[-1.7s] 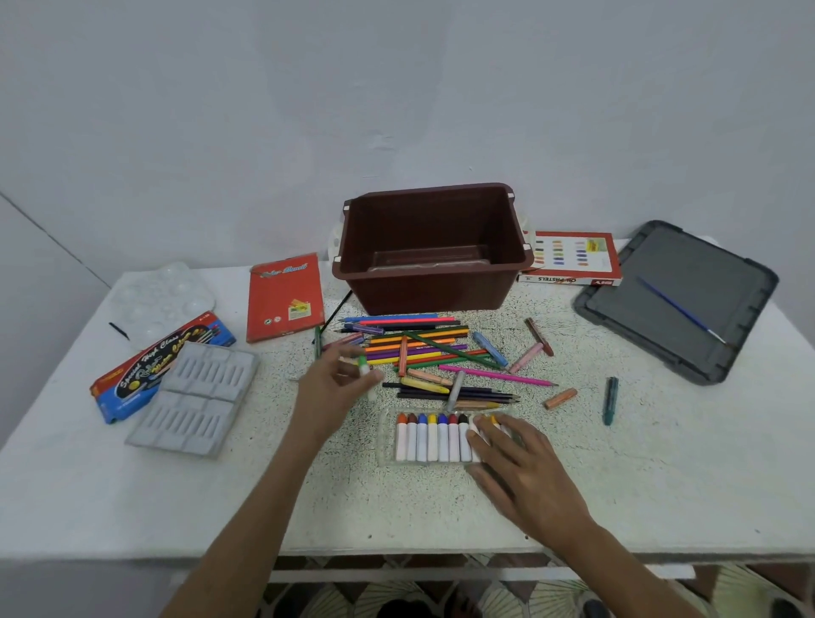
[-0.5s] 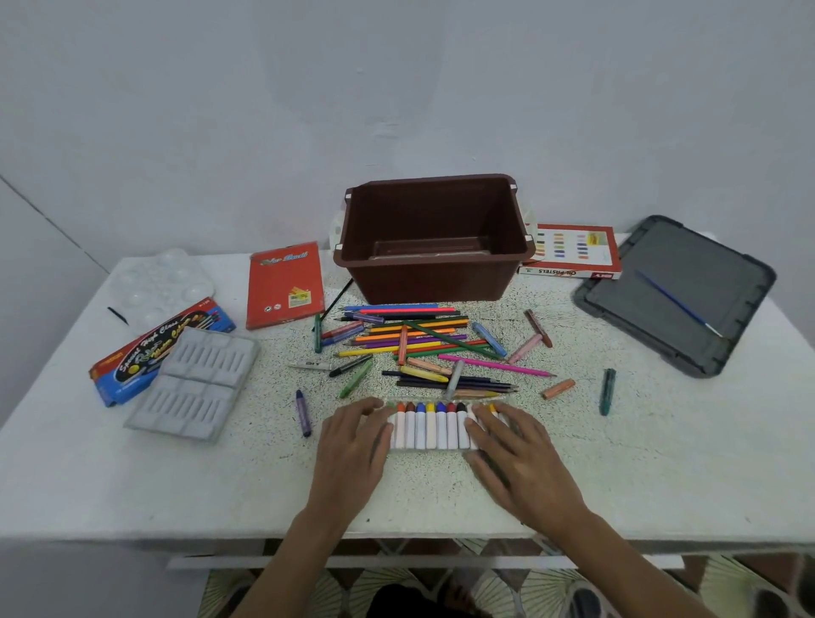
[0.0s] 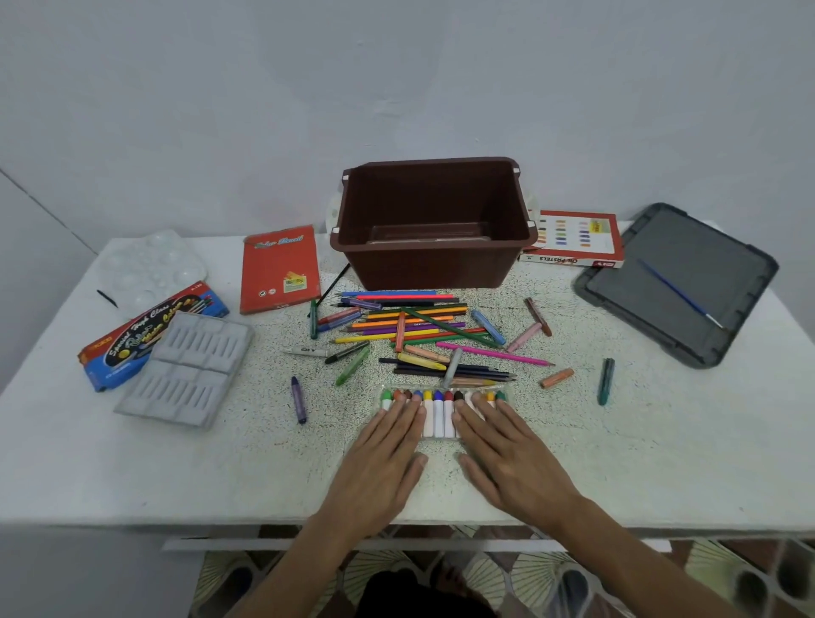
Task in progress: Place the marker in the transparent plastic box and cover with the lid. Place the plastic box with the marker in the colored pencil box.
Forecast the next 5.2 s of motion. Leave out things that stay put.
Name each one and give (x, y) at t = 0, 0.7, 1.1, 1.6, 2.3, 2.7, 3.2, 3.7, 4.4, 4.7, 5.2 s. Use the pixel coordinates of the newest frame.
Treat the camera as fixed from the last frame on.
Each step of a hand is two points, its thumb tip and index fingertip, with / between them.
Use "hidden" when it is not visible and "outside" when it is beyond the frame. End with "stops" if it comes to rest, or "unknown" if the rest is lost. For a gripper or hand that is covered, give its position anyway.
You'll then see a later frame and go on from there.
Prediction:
red and blue water colour box: (150, 334) (150, 334) (150, 334) (150, 334) (150, 334) (150, 334) (150, 334) (142, 329) (120, 292) (163, 288) (277, 301)
left hand: (423, 451)/(418, 406) (458, 458)/(455, 405) (456, 457)/(461, 407) (457, 456)/(457, 408) (445, 447)/(426, 400) (375, 403)/(377, 370) (144, 360)/(158, 347) (86, 361)/(73, 355) (54, 327)/(16, 322) (86, 309)/(52, 294) (190, 295)/(200, 273)
right hand: (462, 454)/(460, 411) (472, 465)/(482, 410) (476, 461)/(483, 410) (476, 461)/(483, 409) (474, 461)/(488, 409) (417, 413)/(424, 385) (263, 354)/(270, 334) (162, 298)/(176, 285) (171, 253)/(184, 235) (222, 251)/(214, 252) (341, 291)/(343, 282)

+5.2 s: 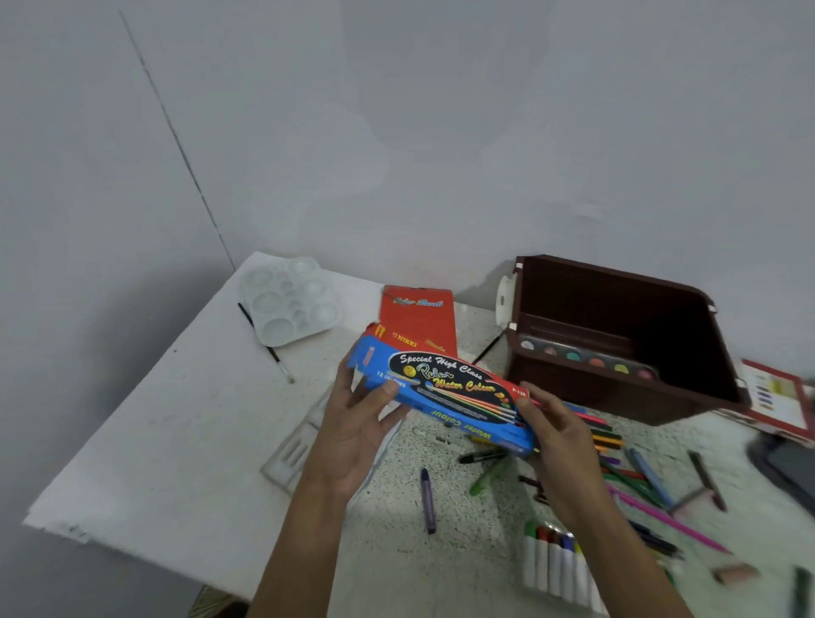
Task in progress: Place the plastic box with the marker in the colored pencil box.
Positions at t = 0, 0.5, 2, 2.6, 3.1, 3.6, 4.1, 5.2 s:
white marker with green cap: (530, 554) (530, 554) (530, 554) (530, 554) (556, 552) (582, 549) (607, 547) (626, 574)
transparent plastic marker tray: (579, 570) (579, 570) (579, 570) (579, 570) (601, 578) (615, 593) (667, 574) (690, 608)
red and blue water colour box: (446, 390) (558, 455) (624, 502) (536, 511) (458, 529) (468, 542) (516, 601) (494, 554)
left hand: (405, 388)/(384, 343) (536, 454)/(513, 374) outside/(710, 460) (570, 588)/(554, 468) (489, 606)/(475, 492) outside/(482, 502) outside/(535, 565) outside/(513, 517)
right hand: (519, 401)/(515, 386) (641, 477)/(633, 449) (777, 554)/(791, 492) (677, 570)/(678, 524) outside/(609, 562) outside/(626, 566) outside/(674, 550) outside/(679, 576)

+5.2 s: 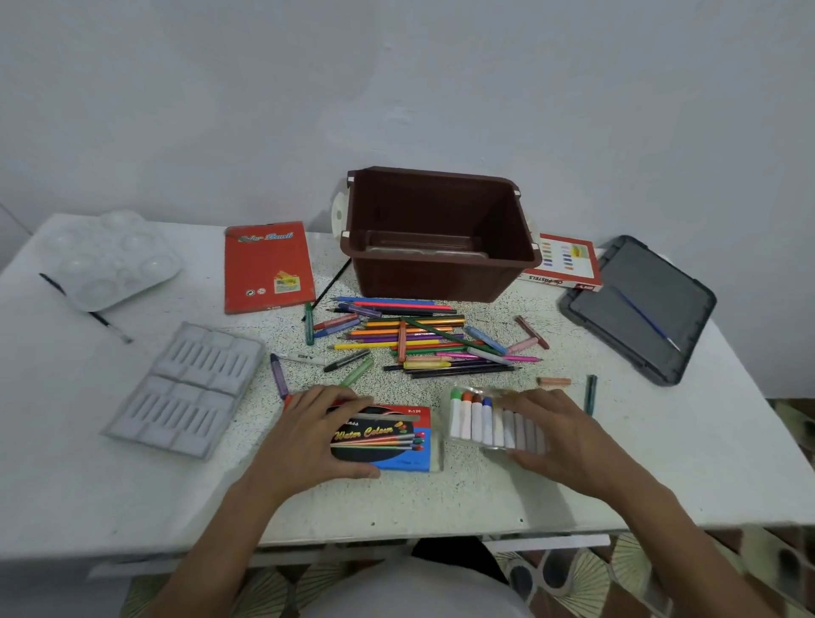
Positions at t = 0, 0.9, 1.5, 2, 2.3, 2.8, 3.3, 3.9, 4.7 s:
white marker with green cap: (456, 412) (450, 438) (440, 439) hidden hidden hidden hidden hidden hidden
transparent plastic marker tray: (507, 422) (500, 442) (486, 445) (468, 444) (467, 438) (460, 439) (441, 436) hidden hidden
right hand: (504, 455)/(494, 400) (496, 472)/(485, 429) (485, 474)/(473, 429) (461, 474)/(448, 428) (448, 468)/(452, 420) (489, 442)/(488, 422) (442, 440)/(431, 415) (436, 450)/(419, 416) (447, 445)/(442, 436)

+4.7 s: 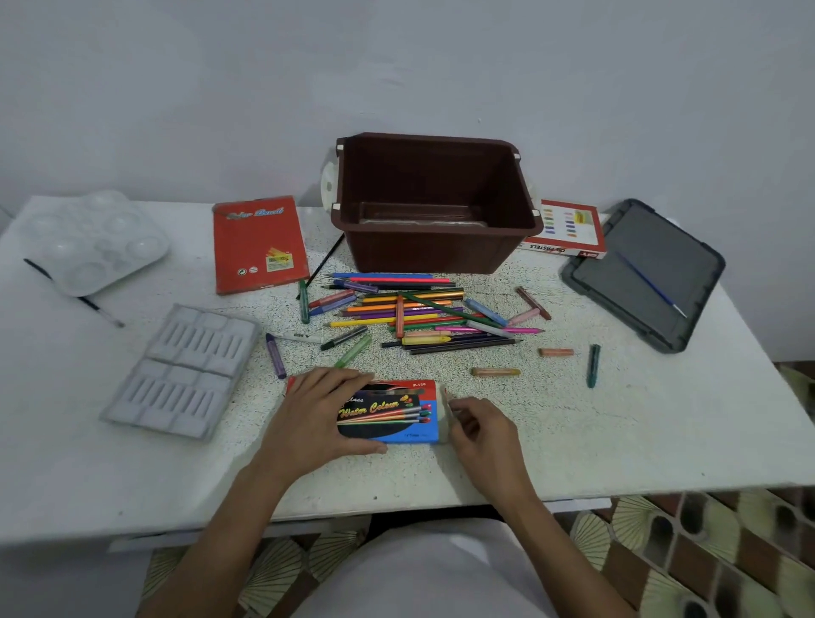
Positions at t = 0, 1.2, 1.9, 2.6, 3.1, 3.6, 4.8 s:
red and blue water colour box: (364, 410) (365, 411) (364, 414) (357, 414) (362, 415) (392, 374) (413, 199)
left hand: (387, 446)/(371, 375) (389, 447)/(373, 378) (392, 432)/(372, 378) (365, 423)/(348, 382) (361, 408)/(332, 376) (398, 361)/(382, 334) (408, 177)/(393, 173)
right hand: (450, 419)/(445, 410) (442, 426)/(439, 404) (432, 409)/(423, 394) (400, 441)/(419, 388) (392, 434)/(414, 375) (426, 380)/(449, 323) (438, 182)/(436, 183)

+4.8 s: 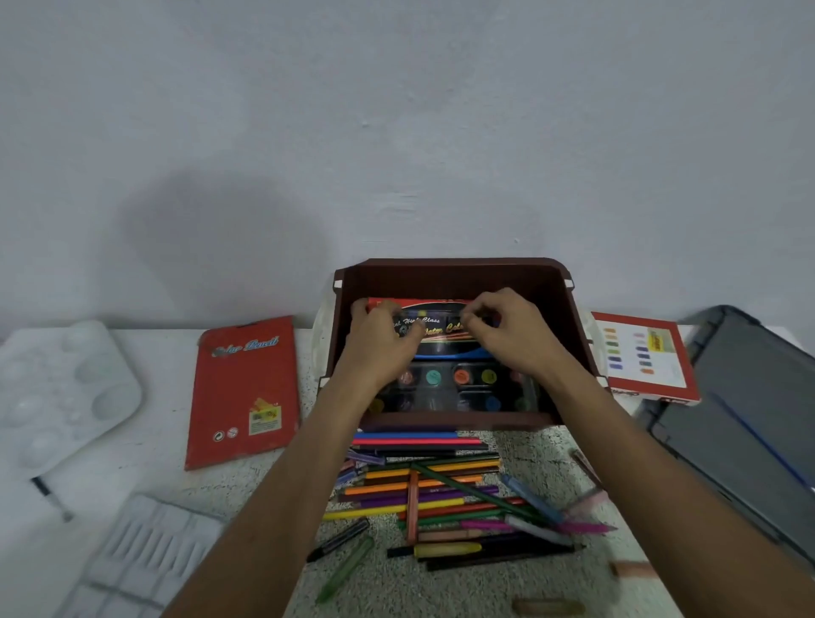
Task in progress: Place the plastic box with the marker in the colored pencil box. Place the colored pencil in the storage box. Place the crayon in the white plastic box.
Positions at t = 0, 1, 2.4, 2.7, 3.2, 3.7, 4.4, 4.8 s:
red and blue water colour box: (432, 330) (451, 341) (443, 346) stops
white plastic crayon tray: (143, 561) (143, 561) (238, 591) outside outside outside outside outside
left hand: (422, 318)/(405, 305) (442, 346)/(445, 324) outside/(129, 608) outside outside outside outside outside/(396, 597)
right hand: (463, 320)/(460, 323) (471, 328)/(473, 325) outside/(261, 609) outside outside outside outside outside

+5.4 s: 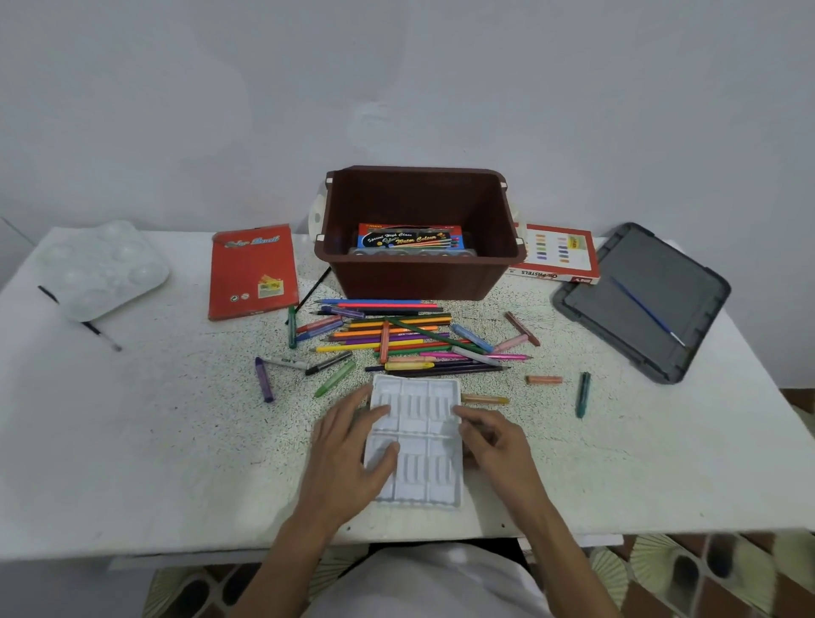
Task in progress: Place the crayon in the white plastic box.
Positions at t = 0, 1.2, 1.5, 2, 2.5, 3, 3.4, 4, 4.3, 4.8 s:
ochre crayon: (485, 399) (460, 401) (454, 402) stops
peach orange crayon: (544, 378) (544, 378) (544, 378) (544, 378) (540, 380) (518, 391) (447, 400) (445, 403) stops
left hand: (394, 443)/(387, 411) (402, 455)/(405, 416) stops
right hand: (461, 424)/(450, 409) (465, 416)/(463, 418) (458, 416)/(458, 419) (456, 418)/(453, 423) (549, 396)/(540, 373) (517, 393)/(523, 395) (446, 401)/(447, 408) (445, 414)/(447, 408) (453, 412)/(446, 397) (569, 389)/(592, 384)

